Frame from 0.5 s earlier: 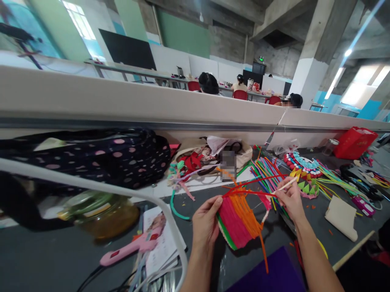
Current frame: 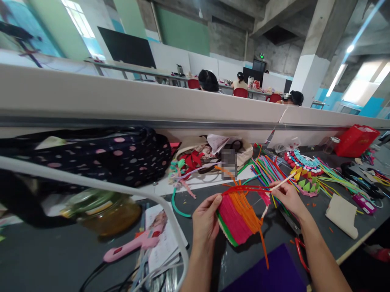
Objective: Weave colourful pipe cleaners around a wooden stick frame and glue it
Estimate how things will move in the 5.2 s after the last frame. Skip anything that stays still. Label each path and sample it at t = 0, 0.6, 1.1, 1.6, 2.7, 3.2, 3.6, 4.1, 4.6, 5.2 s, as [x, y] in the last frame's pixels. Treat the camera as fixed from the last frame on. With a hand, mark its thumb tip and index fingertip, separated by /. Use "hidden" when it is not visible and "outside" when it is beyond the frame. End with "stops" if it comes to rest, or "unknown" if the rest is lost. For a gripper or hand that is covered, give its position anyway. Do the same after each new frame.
stick frame woven with green, pink and orange pipe cleaners: [240, 217] [239, 215] [239, 215] [240, 215] [248, 215] [251, 216] [249, 218] [250, 219] stops
red pipe cleaner: [247, 187] [245, 186] [244, 188] [245, 189] [250, 188] [253, 189] stops
left hand: [222, 198]/[219, 195] [220, 197]/[216, 195] [220, 197]/[217, 195] [223, 197]/[220, 195] [233, 198]/[231, 198] [235, 199]/[233, 198] [234, 200]/[231, 198] [236, 200]/[234, 199] [239, 200]/[237, 200] [239, 200]/[238, 200]
right hand: [272, 191]/[270, 187] [269, 196]/[267, 196] [270, 192]/[268, 197] [271, 199]/[267, 201] [270, 189]/[269, 191] [272, 189]/[273, 197] unknown

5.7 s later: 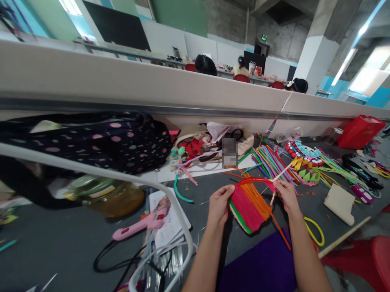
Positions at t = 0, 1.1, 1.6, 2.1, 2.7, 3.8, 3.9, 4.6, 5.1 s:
stick frame woven with green, pink and orange pipe cleaners: [250, 207] [249, 207] [250, 200] [253, 198] [254, 202] [240, 205] [238, 204] [239, 217] [238, 216]
red pipe cleaner: [253, 179] [252, 179] [254, 179] [256, 180] [254, 180] [243, 177] [242, 177] [264, 199] [277, 184]
left hand: [236, 187]/[234, 187] [235, 187]/[233, 187] [238, 186]/[236, 185] [239, 187]/[238, 187] [240, 188]/[238, 189] [221, 185]/[223, 184] [221, 185]/[222, 184] [235, 189]/[237, 188] [236, 195]/[234, 190]

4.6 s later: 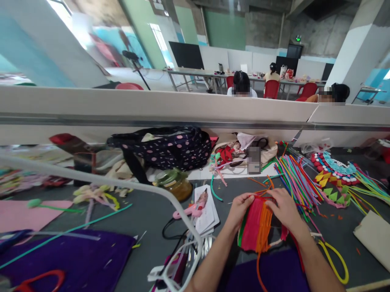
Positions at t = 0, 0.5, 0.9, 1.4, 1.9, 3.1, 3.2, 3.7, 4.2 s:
stick frame woven with green, pink and orange pipe cleaners: [257, 225] [256, 223] [255, 220] [256, 218] [257, 216] [259, 217] [259, 217] [260, 213] [263, 217]
red pipe cleaner: [282, 213] [295, 201] [308, 187] [306, 174] [264, 199] [263, 198] [263, 198] [265, 202] [267, 207]
left hand: [255, 198]/[257, 196] [256, 203]/[255, 197] [254, 201]/[254, 198] [256, 202]/[256, 197] [257, 203]/[257, 199] [255, 199]/[255, 199] [255, 199]/[255, 199] [256, 205]/[256, 205] [257, 209]/[257, 211]
right hand: [268, 201]/[266, 195] [289, 173]/[287, 175] [298, 163]/[301, 167] [302, 157]/[300, 153] [269, 198]/[265, 197] [271, 197]/[267, 200] [271, 197]/[267, 200] [274, 202]/[270, 204] [275, 208]/[272, 212]

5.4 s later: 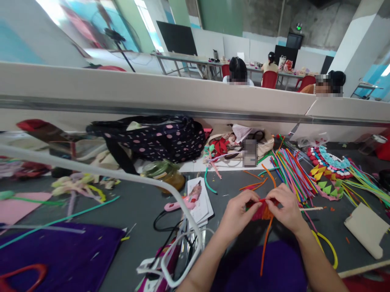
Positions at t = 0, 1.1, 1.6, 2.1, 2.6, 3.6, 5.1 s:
red pipe cleaner: [263, 200] [256, 189] [253, 189] [252, 188] [252, 190] [255, 193] [256, 192]
left hand: [260, 203]/[260, 206] [254, 195]/[252, 195] [252, 196]/[248, 196] [250, 199]/[245, 199] [248, 197]/[246, 199] [248, 204]/[250, 198] [251, 211]/[255, 199]
right hand: [268, 200]/[267, 204] [265, 189]/[263, 191] [263, 187]/[261, 190] [262, 190]/[260, 191] [262, 189]/[260, 191] [263, 189]/[262, 190] [265, 190]/[263, 194]

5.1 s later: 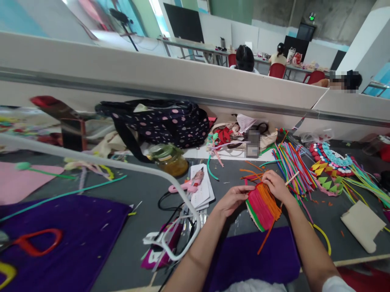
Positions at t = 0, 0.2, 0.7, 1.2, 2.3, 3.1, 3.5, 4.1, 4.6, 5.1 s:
red pipe cleaner: [256, 182] [257, 182] [258, 183] [261, 182] [263, 182] [265, 183] [265, 183] [263, 183] [263, 184] [261, 180]
left hand: [250, 199]/[254, 188] [249, 199]/[254, 189] [249, 201]/[253, 188] [250, 198]/[251, 186] [248, 199]/[249, 187] [247, 198]/[249, 189] [247, 198]/[248, 188] [245, 198]/[247, 188] [245, 197]/[247, 188] [244, 192]/[244, 186]
right hand: [265, 180]/[263, 184] [265, 180]/[263, 184] [267, 182]/[266, 185] [270, 182]/[271, 184] [276, 184]/[275, 186] [279, 185]/[279, 186] [282, 186]/[281, 185] [281, 186]/[281, 185] [281, 188]/[282, 187] [281, 184]/[283, 186]

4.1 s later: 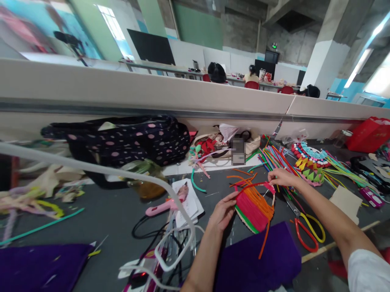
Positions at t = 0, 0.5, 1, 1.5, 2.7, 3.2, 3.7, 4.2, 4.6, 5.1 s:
stick frame woven with green, pink and orange pipe cleaners: [254, 208] [254, 209] [252, 206] [247, 202] [224, 182] [225, 180] [238, 175] [231, 175] stops
red pipe cleaner: [253, 185] [253, 185] [251, 182] [247, 178] [272, 185] hidden hidden hidden hidden hidden
left hand: [237, 202]/[238, 193] [237, 202]/[238, 193] [236, 197]/[235, 191] [228, 190]/[231, 186] [218, 193]/[223, 184] [217, 187]/[225, 182] [229, 187]/[231, 184] [232, 184]/[229, 187] stops
right hand: [271, 184]/[270, 184] [271, 186]/[271, 185] [270, 182]/[272, 183] [270, 181]/[272, 183] [270, 176]/[271, 180] [255, 182]/[255, 188] [251, 175]/[252, 182] [244, 181]/[245, 185] [249, 177]/[250, 183] [254, 175]/[257, 178]

